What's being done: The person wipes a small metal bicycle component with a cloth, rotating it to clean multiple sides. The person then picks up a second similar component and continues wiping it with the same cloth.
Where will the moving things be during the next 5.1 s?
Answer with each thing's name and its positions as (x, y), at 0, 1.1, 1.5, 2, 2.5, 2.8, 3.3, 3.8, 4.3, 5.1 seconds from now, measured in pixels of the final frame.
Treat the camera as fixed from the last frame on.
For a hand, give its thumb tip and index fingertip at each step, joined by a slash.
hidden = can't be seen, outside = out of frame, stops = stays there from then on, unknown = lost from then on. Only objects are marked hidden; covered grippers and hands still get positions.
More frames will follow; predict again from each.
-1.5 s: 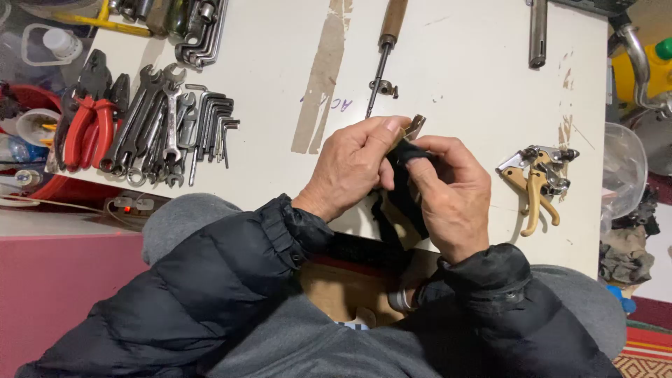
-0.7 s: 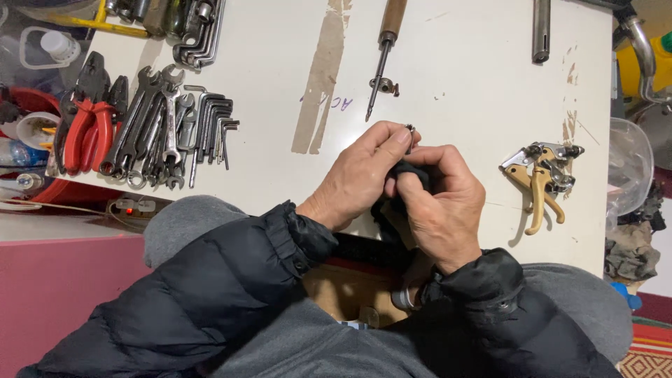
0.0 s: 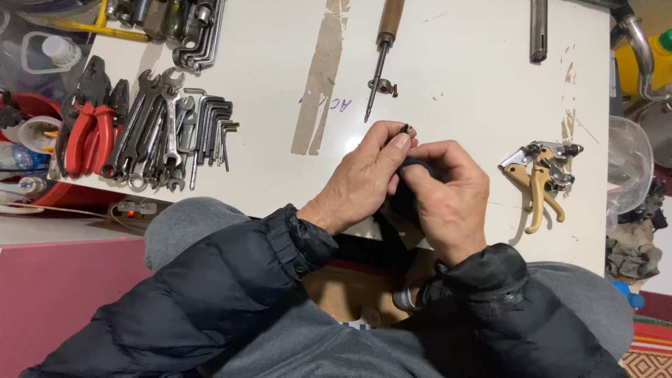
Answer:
tan bicycle brake lever with metal clamp: (403, 139) (396, 150) (385, 158) (377, 141) (360, 167) (368, 156) (380, 130) (382, 128) (384, 137) (403, 125)
black and khaki cloth: (401, 202) (403, 203) (407, 193) (420, 165) (388, 165) (389, 168) (394, 173) (390, 173) (391, 175) (397, 182)
left hand: (399, 135)/(410, 141) (395, 123)/(416, 134) (398, 112)/(416, 119) (392, 100)/(413, 117) (375, 95)/(384, 118) (376, 102)/(394, 110) (378, 94)/(404, 105) (380, 97)/(401, 105) (384, 95)/(404, 103) (397, 118)/(412, 119)
right hand: (408, 169)/(408, 153) (398, 167)/(405, 154) (420, 145)/(432, 130) (461, 112)/(474, 93) (386, 138)/(382, 131) (381, 146)/(397, 116) (402, 136)/(408, 129) (395, 136)/(404, 126) (398, 139)/(405, 128) (411, 141)/(417, 140)

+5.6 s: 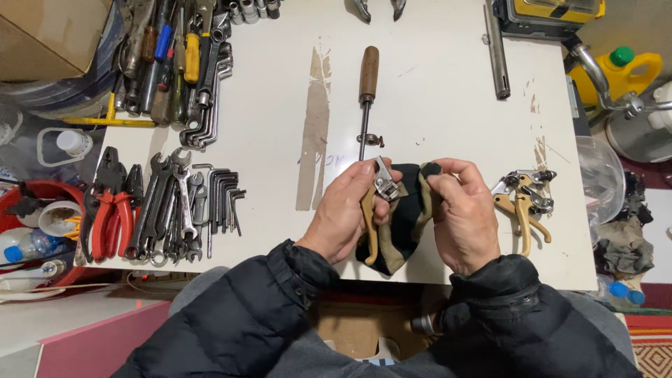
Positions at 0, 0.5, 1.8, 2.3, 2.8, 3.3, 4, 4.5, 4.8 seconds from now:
tan bicycle brake lever with metal clamp: (374, 196) (370, 196) (381, 195) (380, 195) (375, 196) (379, 183) (378, 191) stops
black and khaki cloth: (402, 217) (403, 208) (398, 225) (397, 227) (392, 228) (403, 215) (395, 224) stops
left hand: (367, 168)/(387, 161) (378, 169)/(384, 173) (393, 198)/(396, 171) (380, 199)/(392, 173) (379, 199)/(391, 173) (394, 190)/(388, 163) (389, 197)/(394, 174) (385, 196)/(392, 180) (388, 199)/(392, 181)
right hand: (428, 178)/(434, 163) (439, 169)/(441, 153) (409, 187)/(407, 175) (397, 195)/(393, 185) (392, 196)/(388, 183) (435, 160)/(437, 146) (412, 181)/(410, 172) (401, 188)/(394, 185) (406, 186)/(402, 181)

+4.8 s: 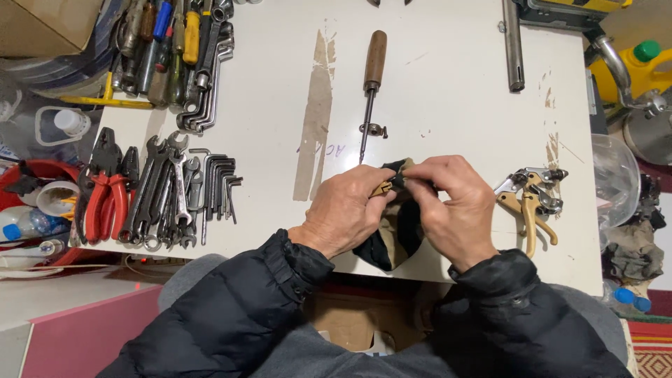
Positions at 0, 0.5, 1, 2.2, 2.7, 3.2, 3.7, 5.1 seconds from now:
tan bicycle brake lever with metal clamp: (381, 188) (382, 190) (389, 194) (380, 187) (369, 183) (368, 184) (377, 184) (400, 190)
black and khaki cloth: (393, 223) (392, 223) (398, 223) (392, 224) (391, 221) (386, 210) (394, 213) (411, 200)
left hand: (390, 192)/(396, 174) (384, 191)/(395, 177) (386, 197)/(402, 182) (386, 193)/(397, 173) (382, 182)/(393, 171) (383, 194)/(378, 171) (387, 194)/(392, 166) (419, 191)/(399, 163)
right hand: (410, 179)/(406, 174) (403, 184)/(400, 180) (422, 184)/(421, 179) (398, 183)/(399, 175) (402, 195)/(401, 181) (407, 174)/(389, 156) (407, 179)/(401, 167) (429, 168)/(429, 152)

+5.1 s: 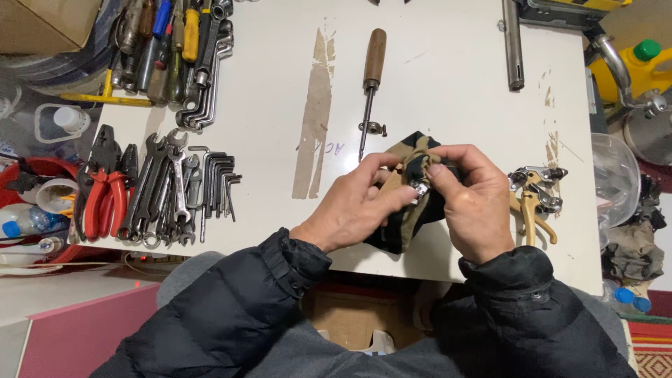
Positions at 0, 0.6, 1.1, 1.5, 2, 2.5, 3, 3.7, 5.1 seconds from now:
tan bicycle brake lever with metal clamp: (399, 189) (397, 187) (399, 186) (407, 189) (388, 202) (391, 198) (396, 201) (398, 195) (389, 168)
black and khaki cloth: (410, 200) (405, 191) (404, 191) (415, 192) (390, 177) (399, 174) (405, 179) (416, 175) (403, 186)
left hand: (417, 190)/(398, 162) (402, 175)/(395, 168) (399, 168)/(401, 170) (402, 171)/(407, 182) (394, 157)/(407, 192) (393, 164)/(405, 189) (395, 167)/(399, 198) (393, 165)/(403, 190) (387, 165)/(397, 158)
right hand: (428, 167)/(428, 152) (418, 178)/(419, 162) (424, 172)/(423, 157) (443, 159)/(442, 148) (416, 181)/(413, 164) (419, 179)/(420, 162) (427, 179)/(429, 163) (441, 163)/(447, 150) (417, 172)/(421, 164)

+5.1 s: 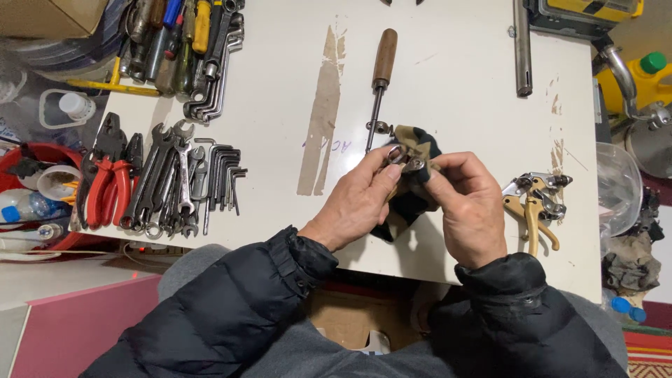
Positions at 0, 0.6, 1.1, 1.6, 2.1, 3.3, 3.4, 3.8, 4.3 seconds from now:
black and khaki cloth: (411, 187) (410, 187) (415, 200) (410, 195) (417, 202) (415, 205) (418, 205) stops
left hand: (397, 165)/(406, 159) (391, 173)/(405, 145) (402, 184)/(411, 153) (396, 177)/(405, 146) (400, 182)/(408, 151) (402, 186)/(410, 156) (404, 187)/(410, 158) (400, 184)/(407, 152) (408, 187)/(413, 156)
right hand: (426, 173)/(430, 165) (423, 179)/(428, 166) (434, 179)/(438, 174) (414, 189)/(425, 174) (430, 179)/(440, 173) (429, 185)/(436, 174) (434, 181)/(441, 170) (425, 181)/(438, 170) (437, 174)/(445, 164)

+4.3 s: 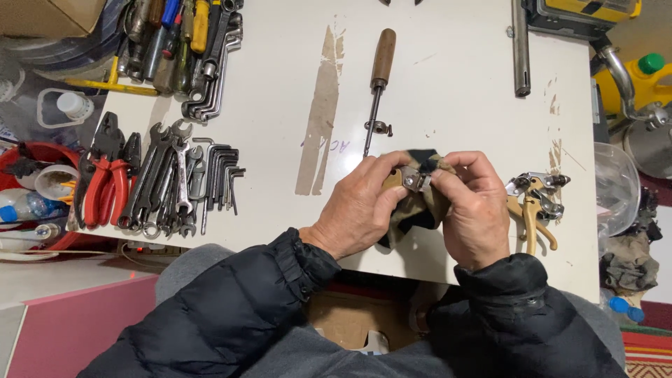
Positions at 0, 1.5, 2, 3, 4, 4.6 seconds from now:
tan bicycle brake lever with metal clamp: (398, 180) (397, 179) (396, 178) (387, 169) (391, 165) (384, 155)
left hand: (404, 187)/(410, 156) (401, 187)/(407, 160) (406, 186)/(408, 154) (387, 185)/(397, 150) (403, 186)/(392, 142) (396, 166)/(398, 158)
right hand: (434, 174)/(442, 164) (426, 184)/(430, 175) (432, 177)/(440, 164) (456, 162)/(465, 155) (426, 179)/(432, 168) (434, 168)/(440, 155)

